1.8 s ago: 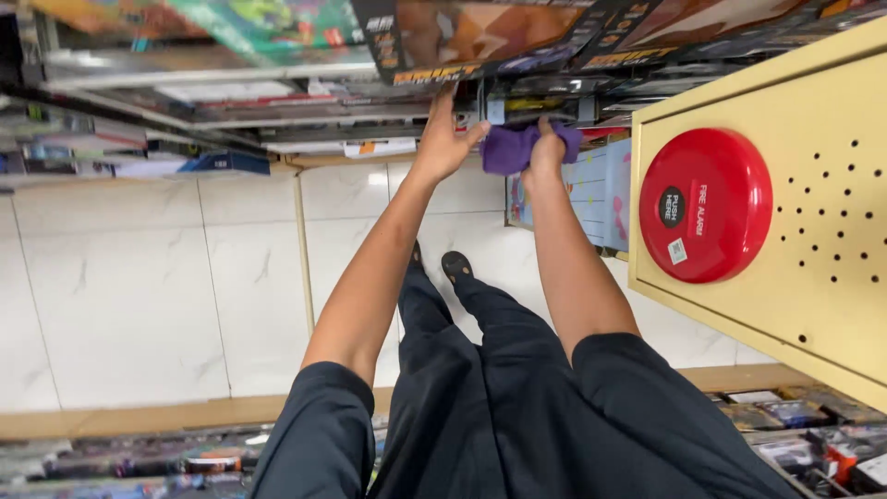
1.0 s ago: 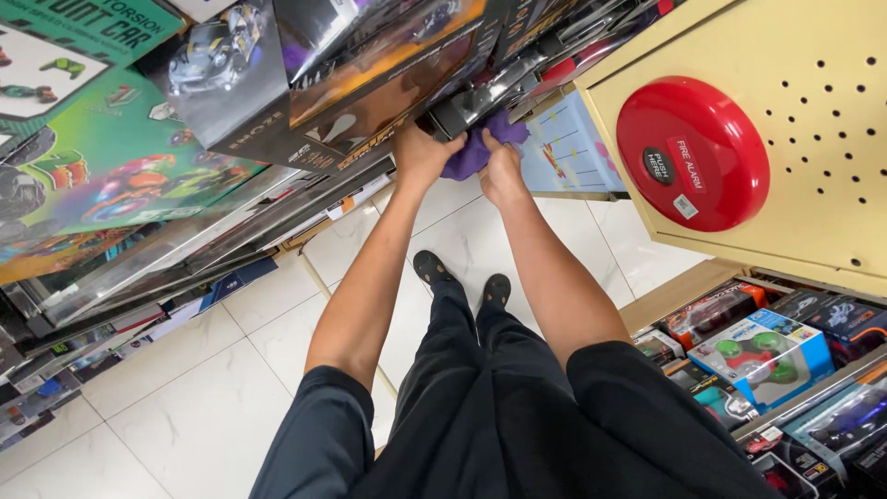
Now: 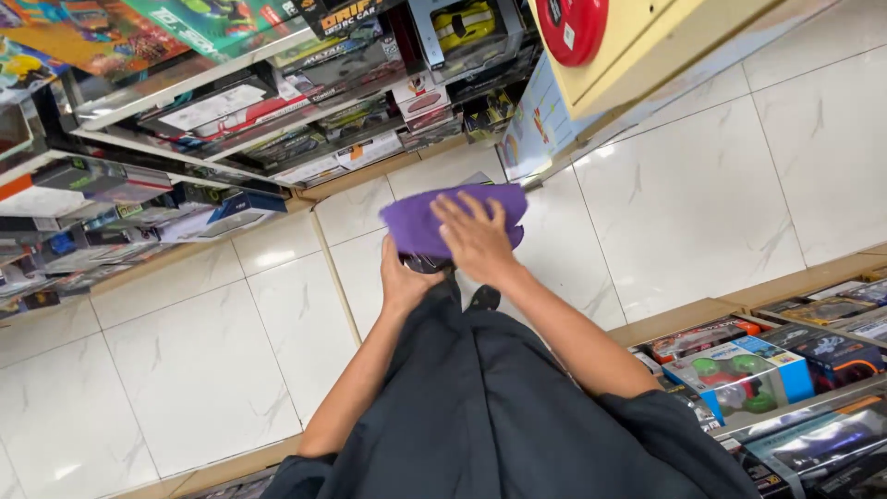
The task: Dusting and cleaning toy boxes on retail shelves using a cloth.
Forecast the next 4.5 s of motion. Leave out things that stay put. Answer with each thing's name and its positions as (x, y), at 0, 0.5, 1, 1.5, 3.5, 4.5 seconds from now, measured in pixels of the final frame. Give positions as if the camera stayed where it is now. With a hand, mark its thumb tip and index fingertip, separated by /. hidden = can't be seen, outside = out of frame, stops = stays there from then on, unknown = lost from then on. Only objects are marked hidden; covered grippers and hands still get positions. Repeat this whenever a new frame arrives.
purple cleaning cloth: (450, 219) (507, 198) (464, 205) (446, 207) (531, 256) (524, 255)
black remote control model car box: (446, 233) (462, 234) (444, 205) (422, 191) hidden hidden
light blue box with yellow stunt car: (464, 25) (464, 25) (464, 25) (464, 25) (464, 25) (425, 76)
left hand: (443, 267)/(408, 227) (462, 274)/(410, 222) (455, 242)/(423, 228) (434, 248)/(413, 241) outside (396, 116)/(404, 115)
right hand: (445, 230)/(436, 204) (501, 204)/(497, 180) (474, 236)/(474, 201) (455, 239)/(478, 197) (574, 245)/(552, 229) (564, 255)/(552, 234)

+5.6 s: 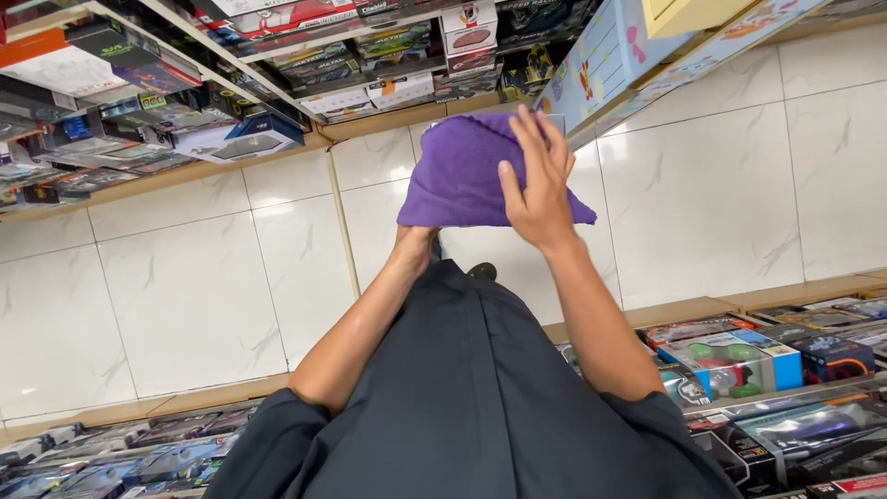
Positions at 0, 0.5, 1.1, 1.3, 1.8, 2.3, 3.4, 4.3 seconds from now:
purple cleaning cloth: (478, 173) (534, 84) (498, 138) (495, 145) (483, 136) (482, 103) (444, 108) (515, 137)
light blue box with yellow stunt car: (485, 173) (489, 171) (492, 163) (485, 170) (455, 156) (436, 128) (392, 94) (433, 148)
left hand: (444, 207)/(440, 185) (447, 207)/(444, 202) (451, 201)/(450, 194) (456, 205)/(444, 194) (456, 198)/(447, 184) (430, 183)/(431, 179) (408, 168)/(418, 159) (404, 218)/(404, 194)
right hand: (498, 170)/(510, 121) (595, 58)/(597, 64) (441, 168)/(433, 126) (443, 141)/(447, 93) (442, 170)/(440, 122) (466, 135)/(470, 96) (455, 136)/(457, 131) (516, 112)/(492, 111)

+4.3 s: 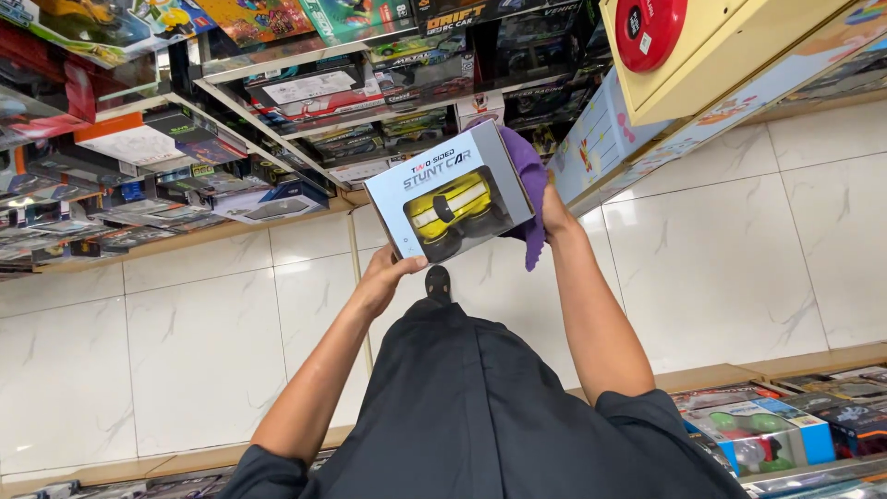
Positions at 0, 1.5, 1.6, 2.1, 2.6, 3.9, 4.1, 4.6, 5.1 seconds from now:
purple cleaning cloth: (527, 187) (540, 148) (537, 148) (539, 175) (540, 192) (591, 332) (583, 323) (571, 341) (567, 352)
light blue box with yellow stunt car: (450, 197) (464, 200) (463, 200) (464, 203) (468, 191) (547, 24) (555, 21) (570, 8) (554, 1)
left hand: (422, 259)/(423, 238) (400, 179)/(445, 202) (399, 181)/(446, 203) (400, 182)/(447, 211) (410, 200)/(436, 205) (499, 57)/(497, 55) (505, 52)/(505, 54) (518, 23)/(512, 28) (504, 21)/(502, 25)
right hand: (527, 166)/(505, 165) (527, 166)/(537, 140) (527, 166)/(537, 140) (521, 215)/(541, 148) (535, 207)/(520, 201) (624, 339)/(605, 343) (614, 330)/(592, 335) (598, 351)/(576, 351) (598, 362)/(577, 363)

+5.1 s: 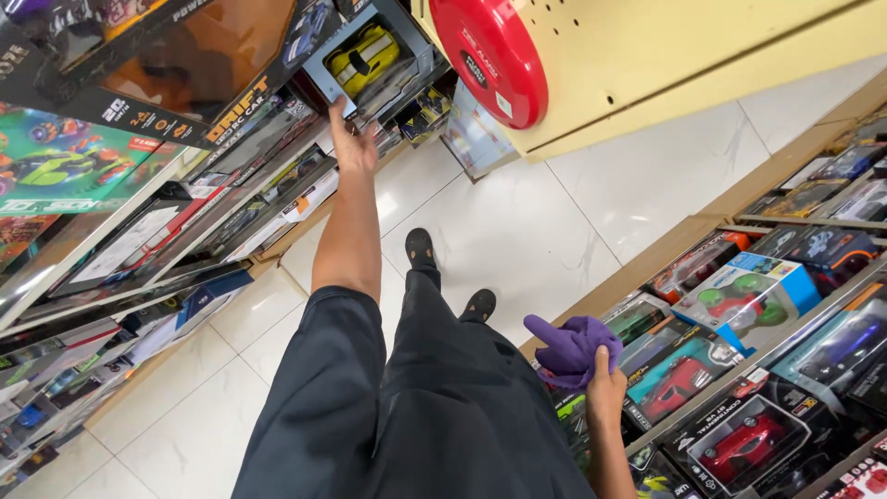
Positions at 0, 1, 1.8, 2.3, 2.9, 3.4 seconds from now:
purple cleaning cloth: (574, 351) (575, 351) (565, 279) (576, 269) (552, 282) (590, 314)
black remote control model car box: hidden hidden hidden hidden (353, 148) (365, 76)
light blue box with yellow stunt car: (369, 61) (358, 81) (333, 124) (333, 124) (333, 124) hidden
left hand: (340, 99)/(343, 97) (327, 109)/(338, 117) outside unknown
right hand: (605, 348)/(589, 355) (604, 345)/(593, 352) (596, 259)/(578, 271) (604, 246)/(588, 256) (572, 255)/(563, 268) (624, 299)/(607, 304)

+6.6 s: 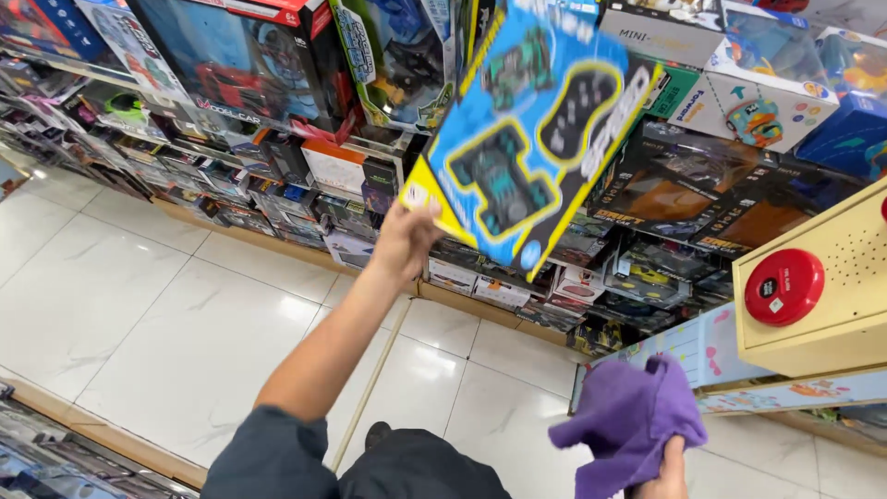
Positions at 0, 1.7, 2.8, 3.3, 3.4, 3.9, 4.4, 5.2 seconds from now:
purple cleaning cloth: hidden (520, 325) (529, 414) (548, 308) (552, 254) (574, 223) (362, 262) (225, 217)
blue and yellow Speed RC car box: (527, 132) (447, 316) hidden hidden hidden (562, 77) hidden hidden
left hand: (437, 209)/(437, 183) (351, 385)/(354, 355) unknown

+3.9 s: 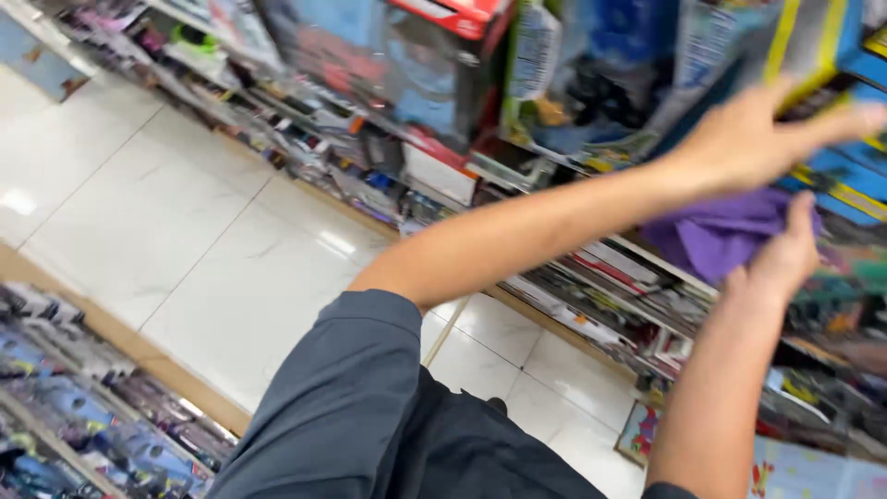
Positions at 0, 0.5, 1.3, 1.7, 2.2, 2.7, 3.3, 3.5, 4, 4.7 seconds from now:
purple cleaning cloth: (721, 231) (458, 241) (301, 163) (266, 130) (207, 69) (130, 61) (174, 126) (234, 106) (244, 93) (254, 98)
blue and white Spray Stunt Car box: (247, 28) (247, 28) (247, 28) outside (254, 64) (220, 105) (185, 101) (199, 121) (202, 128) (219, 185)
left hand: (862, 118)/(828, 85) (336, 172)/(342, 171) outside outside (153, 30)/outside (99, 90)/(118, 92) (69, 117)/(110, 116) (80, 136)/(126, 134) (84, 146)/(129, 141) (66, 148)/(115, 136)
right hand: (805, 191)/(780, 170) (486, 209)/(479, 200) (310, 142)/(308, 145) (272, 114)/(273, 117) (176, 81)/(196, 67) (70, 86)/(104, 67) (129, 140)/(153, 122) (193, 115)/(211, 101) (211, 102)/(224, 89) (268, 115)/(249, 120)

